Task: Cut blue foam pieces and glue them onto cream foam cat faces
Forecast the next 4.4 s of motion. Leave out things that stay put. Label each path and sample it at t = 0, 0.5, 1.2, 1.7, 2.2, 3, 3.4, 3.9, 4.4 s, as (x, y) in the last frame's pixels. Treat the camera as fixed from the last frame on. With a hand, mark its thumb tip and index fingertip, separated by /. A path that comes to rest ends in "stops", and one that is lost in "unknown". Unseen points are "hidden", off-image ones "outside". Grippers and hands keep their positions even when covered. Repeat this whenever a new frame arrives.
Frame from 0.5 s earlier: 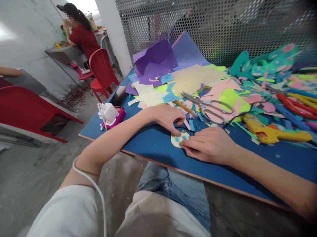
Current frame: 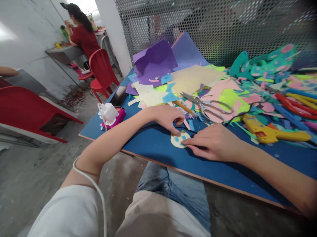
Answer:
metal scissors: (203, 105) (203, 105) (203, 105) (203, 105) (215, 101) (232, 98) (227, 102) (229, 101) (226, 100)
cream foam sheet with cutouts: (150, 95) (150, 95) (150, 95) (158, 97) (158, 94) (184, 77) (182, 85) (183, 92) (181, 93)
left hand: (180, 135)/(176, 125) (179, 135)/(175, 125) (179, 129)/(175, 124) (157, 101)/(158, 94) (167, 82)/(167, 84) (191, 61)/(184, 67) (199, 73)/(184, 78) (209, 81)/(197, 88) (212, 76)/(200, 83)
right hand: (189, 144)/(184, 144) (186, 144)/(185, 144) (200, 122)/(196, 122) (207, 112)/(211, 107) (212, 107)/(218, 108) (217, 103)/(222, 106) (214, 110)/(217, 110) (223, 108)/(219, 113) (221, 108)/(216, 112)

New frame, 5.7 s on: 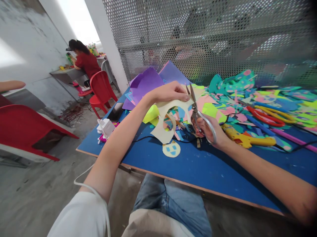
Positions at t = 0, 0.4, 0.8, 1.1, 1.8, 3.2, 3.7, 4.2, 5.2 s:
metal scissors: (198, 115) (198, 117) (198, 118) (199, 118) (199, 118) (219, 105) (213, 113) (200, 120) (194, 124)
cream foam sheet with cutouts: (169, 112) (169, 113) (170, 114) (169, 115) (169, 117) (176, 110) stops
tiny cream foam snippet: hidden hidden hidden hidden hidden hidden hidden (179, 105) (179, 113)
left hand: (191, 100)/(178, 104) (188, 105)/(200, 94) (188, 106)/(188, 104) (188, 109)/(189, 107) (190, 113)/(189, 111) unknown
right hand: (196, 119)/(195, 123) (200, 123)/(194, 125) (198, 127)/(196, 129) (206, 128)/(193, 127) (202, 123)/(195, 131) (211, 108)/(209, 119) (216, 117)/(204, 123) (194, 130)/(198, 126) (186, 133)/(192, 126)

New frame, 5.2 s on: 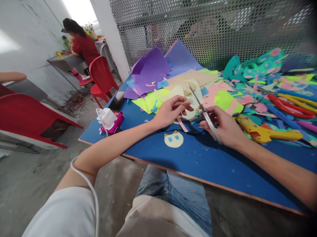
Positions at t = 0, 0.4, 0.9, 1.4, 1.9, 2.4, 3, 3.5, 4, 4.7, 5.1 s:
metal scissors: (205, 115) (202, 118) (205, 117) (204, 116) (205, 120) (204, 121) (202, 121) (201, 120) (215, 105) (206, 107) (214, 110)
tiny cream foam snippet: (189, 102) (187, 100) (188, 99) (188, 100) (191, 106) (191, 107) (191, 108) (191, 108) (186, 102) (194, 112) (196, 117)
left hand: (192, 102)/(186, 105) (190, 98)/(185, 102) (189, 100)/(186, 103) (191, 101)/(187, 105) (195, 107)/(188, 110) (197, 107)/(187, 111) (198, 109)/(186, 113) (199, 109)/(186, 113) (189, 100)/(182, 104) (195, 114)/(192, 114) (197, 121)/(194, 120)
right hand: (195, 124)/(202, 117) (195, 128)/(204, 121) (196, 130)/(205, 123) (198, 130)/(204, 124) (201, 130)/(201, 127) (202, 130)/(202, 130) (201, 132)/(199, 130) (199, 131)/(199, 131) (203, 116)/(209, 109) (197, 119)/(203, 111) (198, 120)/(211, 112)

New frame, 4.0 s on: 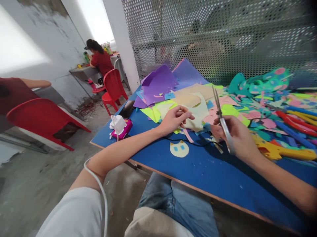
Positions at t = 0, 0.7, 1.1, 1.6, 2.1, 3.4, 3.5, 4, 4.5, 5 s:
metal scissors: (221, 118) (212, 119) (220, 123) (212, 129) (224, 121) (207, 130) stops
tiny cream foam snippet: (192, 114) (200, 123) (202, 129) (203, 129) (206, 126) (194, 114) (194, 114) (193, 113) (196, 118) (196, 119)
left hand: (195, 112)/(188, 115) (201, 125)/(198, 125) (203, 132)/(200, 131) (207, 130)/(201, 130) (206, 128)/(203, 129) (198, 114)/(192, 119) (199, 114)/(192, 119) (196, 114)/(192, 117) (201, 118)/(192, 122) (203, 121)/(193, 123)
right hand: (209, 128)/(215, 122) (202, 130)/(209, 123) (204, 132)/(216, 125) (200, 135)/(210, 129) (205, 130)/(216, 125) (204, 140)/(209, 140) (203, 141)/(209, 140) (203, 141)/(209, 141) (210, 141)/(207, 141) (214, 144)/(208, 142)

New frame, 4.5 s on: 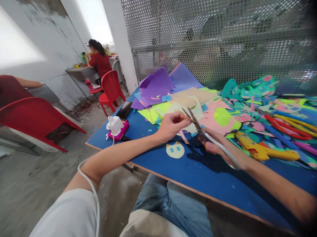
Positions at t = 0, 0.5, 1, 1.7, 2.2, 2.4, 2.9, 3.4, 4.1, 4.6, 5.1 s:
metal scissors: (203, 132) (203, 133) (203, 133) (214, 122) (218, 121) (213, 124) (211, 126) (209, 126) (219, 121) (224, 118) (212, 126)
tiny cream foam snippet: (191, 120) (191, 121) (193, 123) (199, 127) (198, 128) (199, 129) (197, 132) hidden hidden hidden hidden
left hand: (196, 120)/(187, 124) (197, 123)/(188, 125) (199, 124)/(187, 127) (203, 132)/(197, 132) (198, 128)/(195, 129) (200, 130)/(196, 131) (197, 132)/(195, 132) (181, 147)/(179, 147) (182, 134)/(178, 136) (181, 126)/(178, 128) (196, 132)/(194, 133)
right hand: (204, 142)/(201, 142) (208, 145)/(202, 143) (205, 145)/(205, 144) (198, 135)/(205, 129) (200, 133)/(210, 127) (198, 136)/(208, 128) (198, 140)/(207, 130) (197, 139)/(205, 130) (204, 130)/(210, 128) (208, 126)/(211, 130) (195, 138)/(203, 133)

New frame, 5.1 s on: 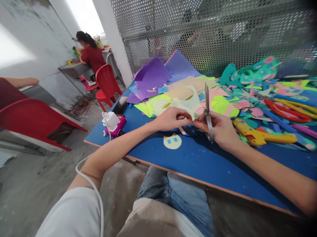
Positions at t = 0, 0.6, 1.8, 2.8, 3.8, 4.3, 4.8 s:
metal scissors: (208, 115) (211, 114) (211, 114) (226, 105) (239, 105) (237, 104) (236, 105)
small blue foam scrap: hidden hidden hidden hidden (202, 113) (202, 114) (194, 109)
left hand: (192, 122)/(191, 123) (139, 117)/(140, 116) (149, 106)/(151, 106) (187, 75)/(188, 76) (202, 112)/(200, 113) (204, 114)/(201, 115) (193, 111)/(191, 112)
right hand: (191, 128)/(199, 123) (193, 126)/(202, 123) (194, 125)/(201, 122) (201, 115)/(202, 114) (204, 111)/(210, 113) (203, 113)/(208, 113) (202, 114)/(208, 114)

